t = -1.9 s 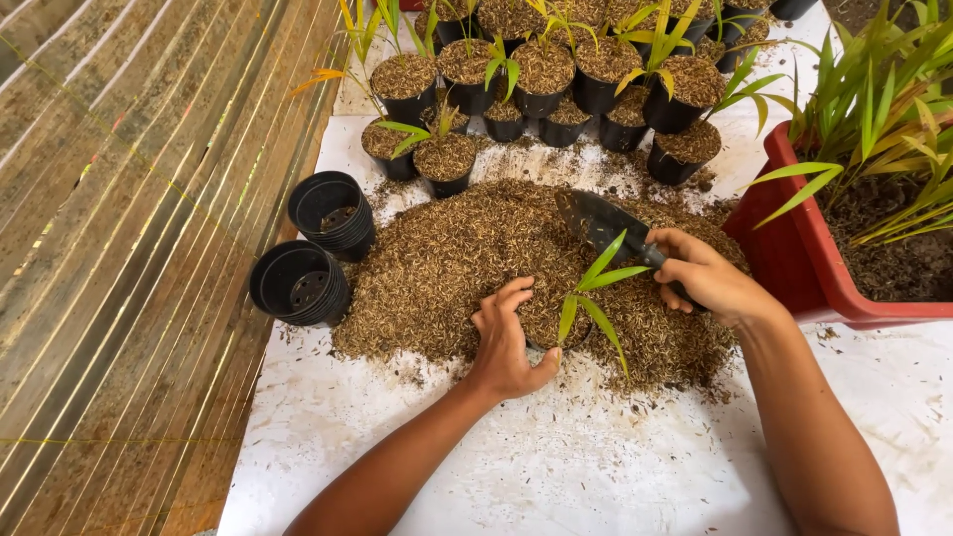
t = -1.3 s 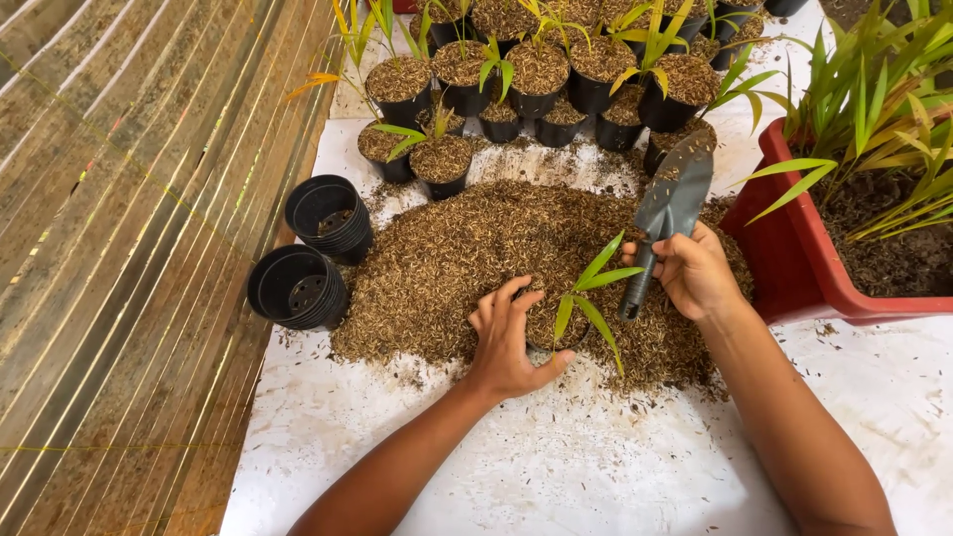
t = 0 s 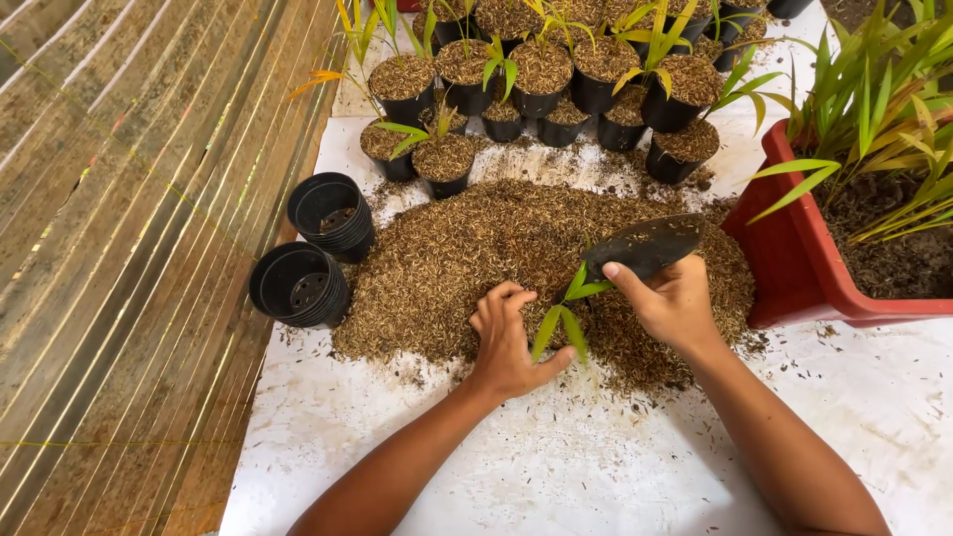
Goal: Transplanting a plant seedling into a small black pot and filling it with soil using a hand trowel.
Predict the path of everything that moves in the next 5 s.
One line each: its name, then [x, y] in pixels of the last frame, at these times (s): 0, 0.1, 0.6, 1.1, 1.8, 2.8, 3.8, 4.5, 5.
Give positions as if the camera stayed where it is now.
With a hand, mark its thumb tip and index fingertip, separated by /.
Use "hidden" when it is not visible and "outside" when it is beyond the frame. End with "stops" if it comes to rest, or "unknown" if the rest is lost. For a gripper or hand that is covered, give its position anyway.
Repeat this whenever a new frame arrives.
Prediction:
black hand trowel: [633, 255] [639, 250] [648, 249] [652, 252] [649, 250] [657, 264] [639, 288] [648, 273] [629, 262]
left hand: [569, 348]/[536, 295] [563, 349]/[535, 295] [559, 351]/[538, 294] [567, 348]/[532, 290] [544, 354]/[530, 278] [560, 351]/[533, 291] [567, 353]/[536, 296] [560, 351]/[534, 297] [558, 353]/[536, 293]
right hand: [599, 261]/[601, 254] [614, 255]/[615, 246] [622, 253]/[623, 253] [622, 256]/[622, 256] [626, 248]/[622, 251] [622, 268]/[628, 289] [614, 289]/[607, 298] [631, 271]/[621, 274] [601, 278]/[600, 274]

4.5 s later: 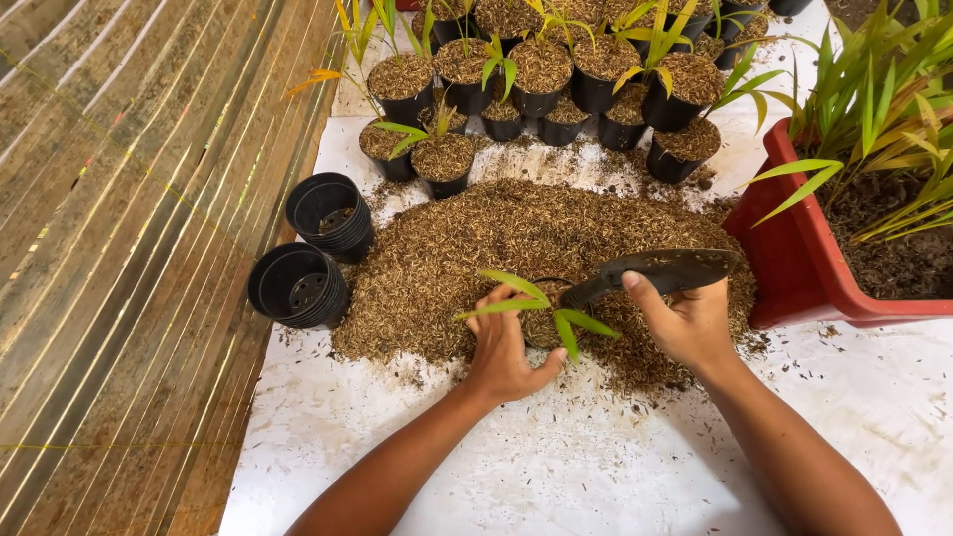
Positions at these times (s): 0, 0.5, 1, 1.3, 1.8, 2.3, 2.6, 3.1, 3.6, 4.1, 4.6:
black hand trowel: [648, 274] [629, 263] [626, 238] [600, 258] [652, 249] [617, 259] [615, 260] [608, 265] [634, 269] stops
right hand: [631, 272]/[621, 275] [601, 279]/[600, 274] [644, 261]/[651, 230] [622, 285]/[623, 275] [681, 265]/[681, 251] [647, 276]/[646, 261] [646, 273]/[645, 258] [628, 288]/[633, 274] [665, 285]/[662, 274] [659, 297]/[657, 280] [661, 297]/[658, 279]

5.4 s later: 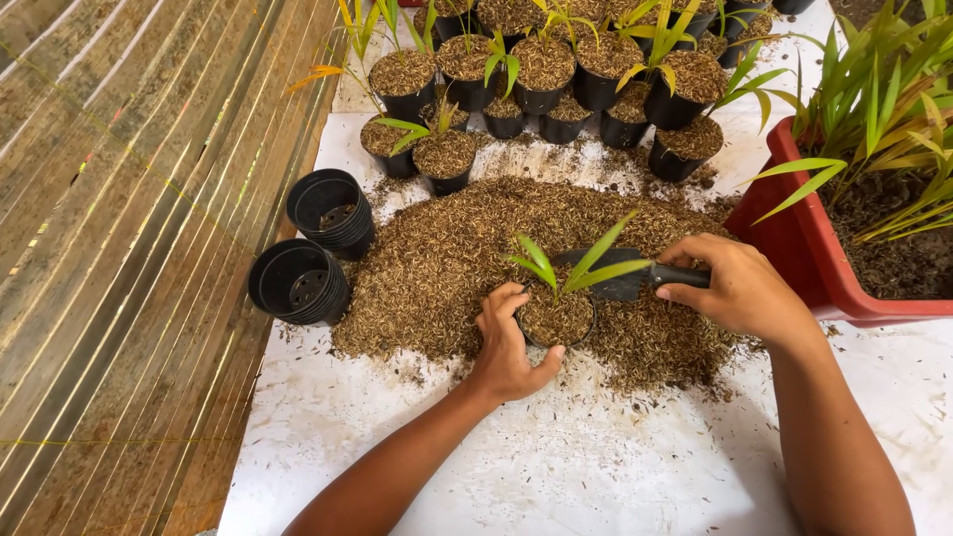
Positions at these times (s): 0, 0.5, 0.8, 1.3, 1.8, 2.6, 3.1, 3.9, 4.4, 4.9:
black hand trowel: [631, 274] [631, 272] [636, 269] [667, 210] [701, 218] [640, 278] [648, 266] [653, 246] [655, 253] [656, 267]
left hand: [558, 346]/[527, 297] [554, 347]/[527, 297] [551, 346]/[526, 297] [573, 352]/[532, 299] [572, 351]/[533, 297] [571, 352]/[533, 302] [541, 351]/[534, 297] [528, 346]/[535, 296] [533, 348]/[538, 296] [570, 351]/[538, 297]
right hand: [665, 294]/[663, 277] [658, 294]/[654, 274] [659, 292]/[654, 271] [679, 234]/[671, 228] [671, 240]/[675, 229] [622, 287]/[617, 289] [628, 275]/[626, 277] [627, 252]/[625, 242] [631, 250]/[624, 255] [633, 270]/[634, 291]

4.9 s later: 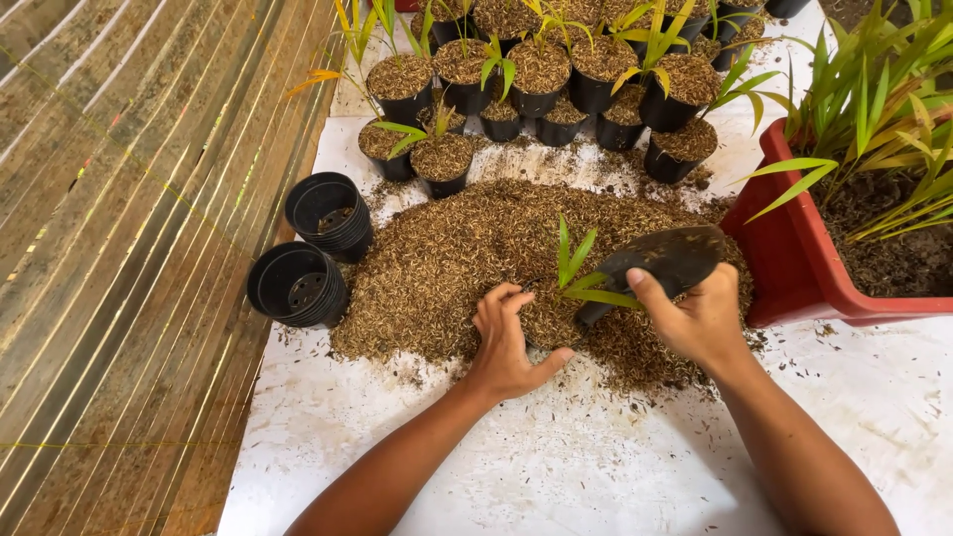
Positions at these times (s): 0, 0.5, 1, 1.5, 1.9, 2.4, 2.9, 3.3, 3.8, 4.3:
black hand trowel: [649, 266] [654, 255] [646, 253] [712, 194] [630, 226] [604, 255] [635, 266] [618, 262] [628, 259] [629, 276]
left hand: [566, 351]/[534, 298] [546, 353]/[534, 296] [541, 355]/[535, 295] [543, 354]/[534, 296] [569, 352]/[529, 298] [544, 352]/[530, 295] [571, 362]/[529, 297] stops
right hand: [627, 269]/[629, 291] [638, 254]/[642, 283] [616, 252]/[612, 259] [682, 219]/[703, 205] [654, 257]/[658, 230] [622, 282]/[627, 271] [663, 281]/[667, 273] [639, 278]/[639, 266] [658, 275]/[656, 262] [659, 294]/[659, 282]

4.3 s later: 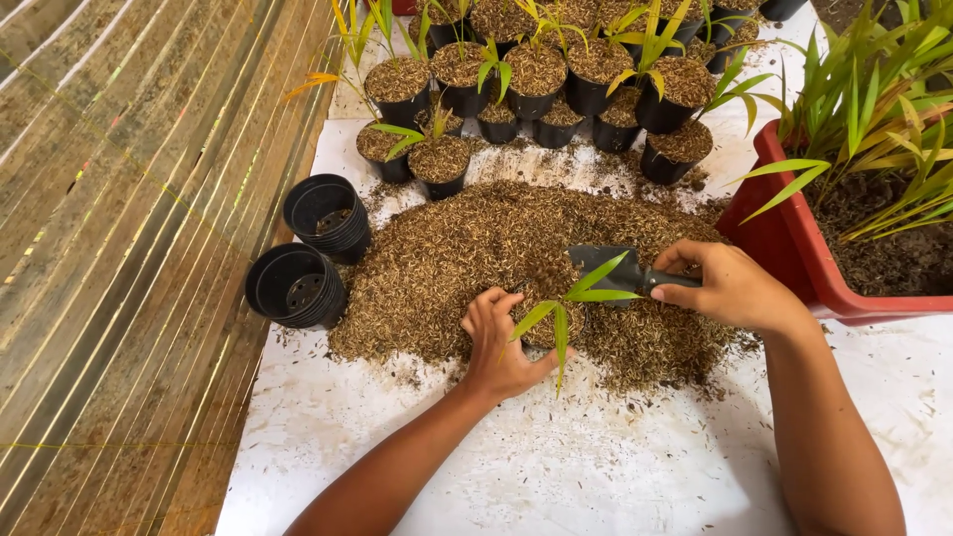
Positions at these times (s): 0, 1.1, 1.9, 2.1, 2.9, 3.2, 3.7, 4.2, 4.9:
black hand trowel: [625, 275] [622, 283] [617, 211] [625, 225] [646, 248] [644, 248] [642, 246] [642, 249] [629, 302]
left hand: [566, 356]/[521, 299] [565, 356]/[523, 300] [563, 352]/[526, 293] [563, 353]/[526, 297] [544, 354]/[527, 298] [554, 350]/[529, 297] [549, 352]/[524, 290] [542, 354]/[527, 291] [550, 356]/[526, 293]
right hand: [655, 293]/[656, 281] [653, 310]/[653, 293] [627, 258]/[620, 258] [603, 287]/[602, 266] [596, 280]/[600, 248] [596, 279]/[597, 249] [593, 271]/[596, 243] [591, 287]/[592, 255] [580, 326]/[577, 299]

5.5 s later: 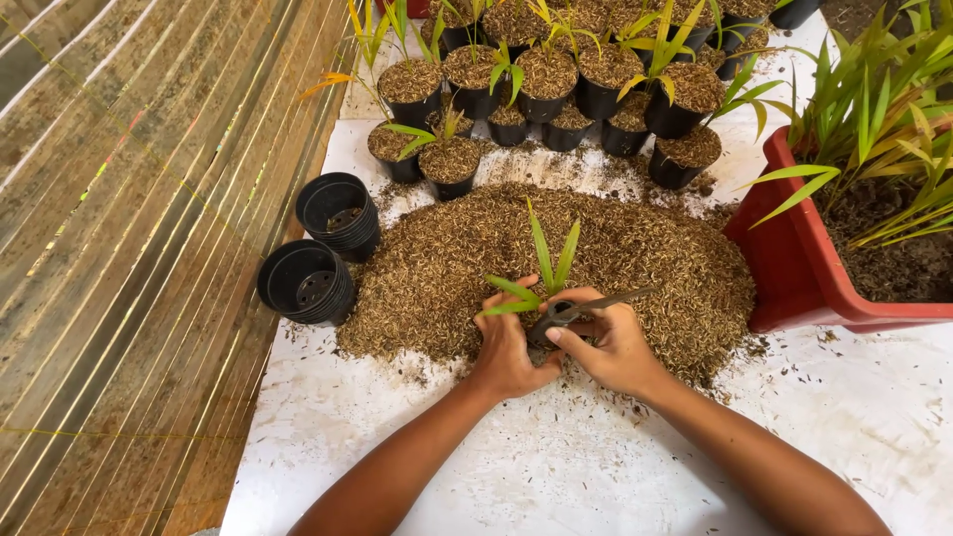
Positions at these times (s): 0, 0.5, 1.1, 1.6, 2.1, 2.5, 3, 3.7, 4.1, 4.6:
black hand trowel: [578, 311] [608, 303] [653, 207] [607, 226] [641, 241] [649, 272] [632, 270] [642, 284] [612, 316] [611, 319]
right hand: [545, 336]/[541, 306] [567, 325]/[565, 297] [674, 228]/[685, 212] [626, 243]/[631, 235] [674, 260]/[678, 240] [679, 277]/[691, 286] [663, 280]/[662, 281] [663, 302]/[668, 291] [648, 341]/[625, 313] [650, 343]/[625, 322]

